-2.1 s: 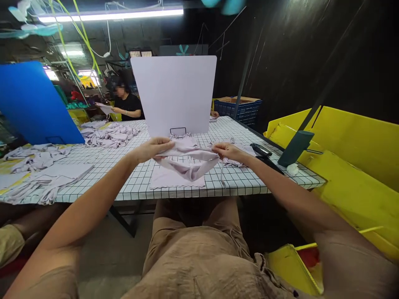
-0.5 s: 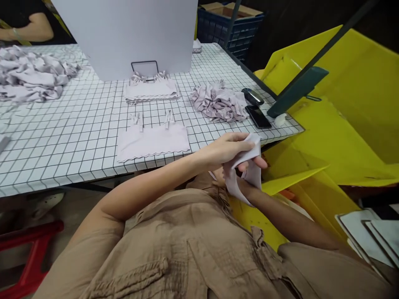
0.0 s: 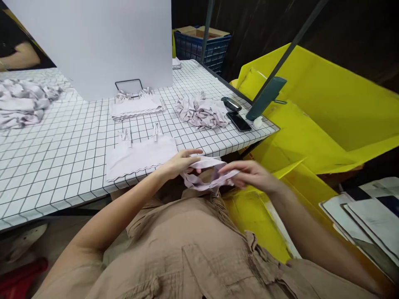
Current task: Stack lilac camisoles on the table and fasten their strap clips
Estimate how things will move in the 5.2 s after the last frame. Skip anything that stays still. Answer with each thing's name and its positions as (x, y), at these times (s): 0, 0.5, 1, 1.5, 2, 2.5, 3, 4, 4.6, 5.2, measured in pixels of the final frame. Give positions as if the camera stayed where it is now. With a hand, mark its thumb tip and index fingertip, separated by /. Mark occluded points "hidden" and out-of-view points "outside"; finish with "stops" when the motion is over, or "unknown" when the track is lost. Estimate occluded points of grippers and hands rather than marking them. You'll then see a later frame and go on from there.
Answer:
lilac camisole: (209, 174) (164, 146) (107, 86) (99, 40) (100, 52) (115, 55) (125, 74) (116, 76) (106, 82) (120, 75)
left hand: (207, 158)/(206, 152) (186, 101)/(198, 96) outside (40, 18)/(42, 19) (57, 31)/(72, 49) (76, 17)/(82, 36) (89, 63)/(103, 75) (71, 56)/(76, 75) (108, 43)/(112, 61) (71, 60)/(64, 56)
right hand: (228, 172)/(216, 170) (206, 137)/(192, 120) (146, 79)/(151, 88) outside/(136, 10) outside/(125, 18) (130, 6)/(145, 28) (135, 30)/(145, 48) (140, 48)/(147, 66) (110, 65)/(113, 72) (152, 60)/(158, 63)

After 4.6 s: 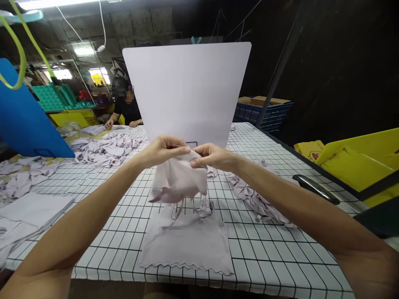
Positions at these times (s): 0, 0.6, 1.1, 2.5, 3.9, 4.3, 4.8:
lilac camisole: (180, 178) (189, 158) (187, 189) (191, 238) (185, 237) (180, 231) (186, 235)
left hand: (193, 150)/(189, 157) (159, 145)/(155, 142) (153, 187)/(155, 181) (167, 211)/(176, 209) (158, 200)/(158, 205) (166, 194)/(166, 195) (174, 222)/(171, 221)
right hand: (189, 167)/(187, 165) (223, 149)/(226, 148) (226, 195)/(222, 196) (174, 181)/(177, 186) (174, 185)/(171, 188) (163, 192)/(166, 194) (177, 206)/(177, 206)

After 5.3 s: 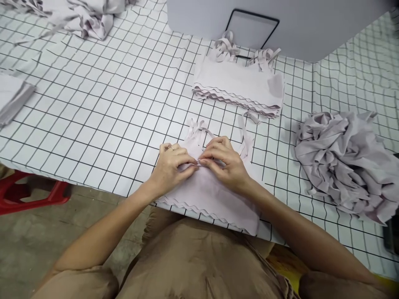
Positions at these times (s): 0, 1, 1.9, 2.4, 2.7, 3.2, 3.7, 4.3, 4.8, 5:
lilac camisole: (209, 193) (214, 188) (217, 191) (230, 200) (240, 205) (229, 207) (226, 203) (234, 204) (232, 202) (218, 193)
left hand: (197, 164)/(196, 166) (196, 166)/(192, 166) (258, 141)/(246, 143) (290, 151)/(271, 152) (282, 156)/(274, 150) (275, 191)/(281, 200) (264, 170)/(277, 186) (293, 176)/(291, 168) (283, 179)/(278, 179) (244, 179)/(243, 172)
right hand: (201, 158)/(199, 164) (200, 138)/(209, 145) (247, 128)/(244, 133) (279, 147)/(265, 135) (358, 163)/(325, 175) (305, 236)/(281, 217) (297, 241)/(281, 231) (339, 172)/(313, 176) (281, 180)/(275, 177) (263, 175)/(260, 178)

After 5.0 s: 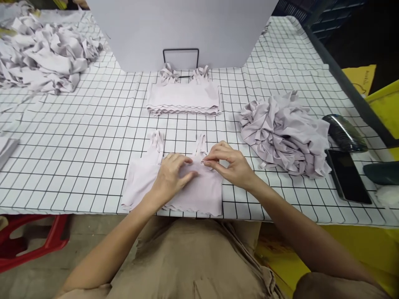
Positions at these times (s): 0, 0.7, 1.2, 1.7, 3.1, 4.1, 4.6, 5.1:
left hand: (196, 170)/(194, 164) (193, 172)/(191, 177) stops
right hand: (204, 162)/(202, 164) (192, 168)/(192, 173) (191, 170)/(192, 174) (192, 171)/(190, 175) (195, 168)/(194, 173) (193, 171)/(192, 174) (195, 168)/(194, 175) (194, 162)/(204, 161)

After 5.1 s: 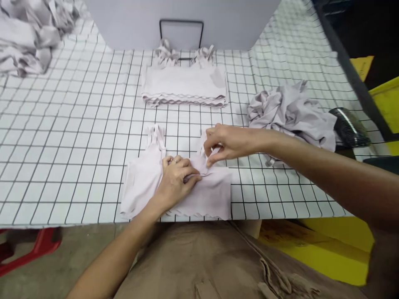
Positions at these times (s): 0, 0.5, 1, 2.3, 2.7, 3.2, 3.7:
lilac camisole: hidden hidden hidden (352, 149) (297, 146) (242, 87) (325, 110)
left hand: (200, 174)/(198, 177) (197, 173)/(195, 163) (154, 187)/(146, 160) (307, 160)/(280, 143) (332, 97)/(311, 98) unknown
right hand: (202, 162)/(211, 161) (207, 131)/(200, 130) (251, 186)/(252, 160) outside/(367, 110) (394, 89)/(394, 18) (287, 101)/(272, 103) unknown

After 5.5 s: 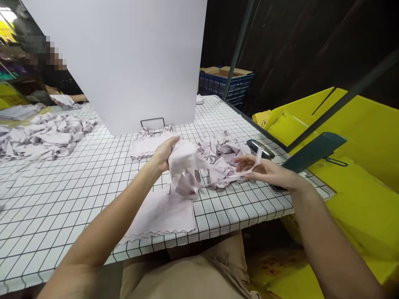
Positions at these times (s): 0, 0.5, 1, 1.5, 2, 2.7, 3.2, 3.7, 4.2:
lilac camisole: (187, 164) (180, 135) (162, 134) (153, 129) (151, 143) (155, 206) stops
right hand: (240, 167)/(233, 156) (203, 138)/(201, 139) (187, 124)/(183, 117) (181, 104)/(186, 106) (184, 143)/(185, 144) (193, 215)/(186, 218) (187, 228)/(171, 220) (162, 242)/(150, 219) (162, 243)/(149, 219)

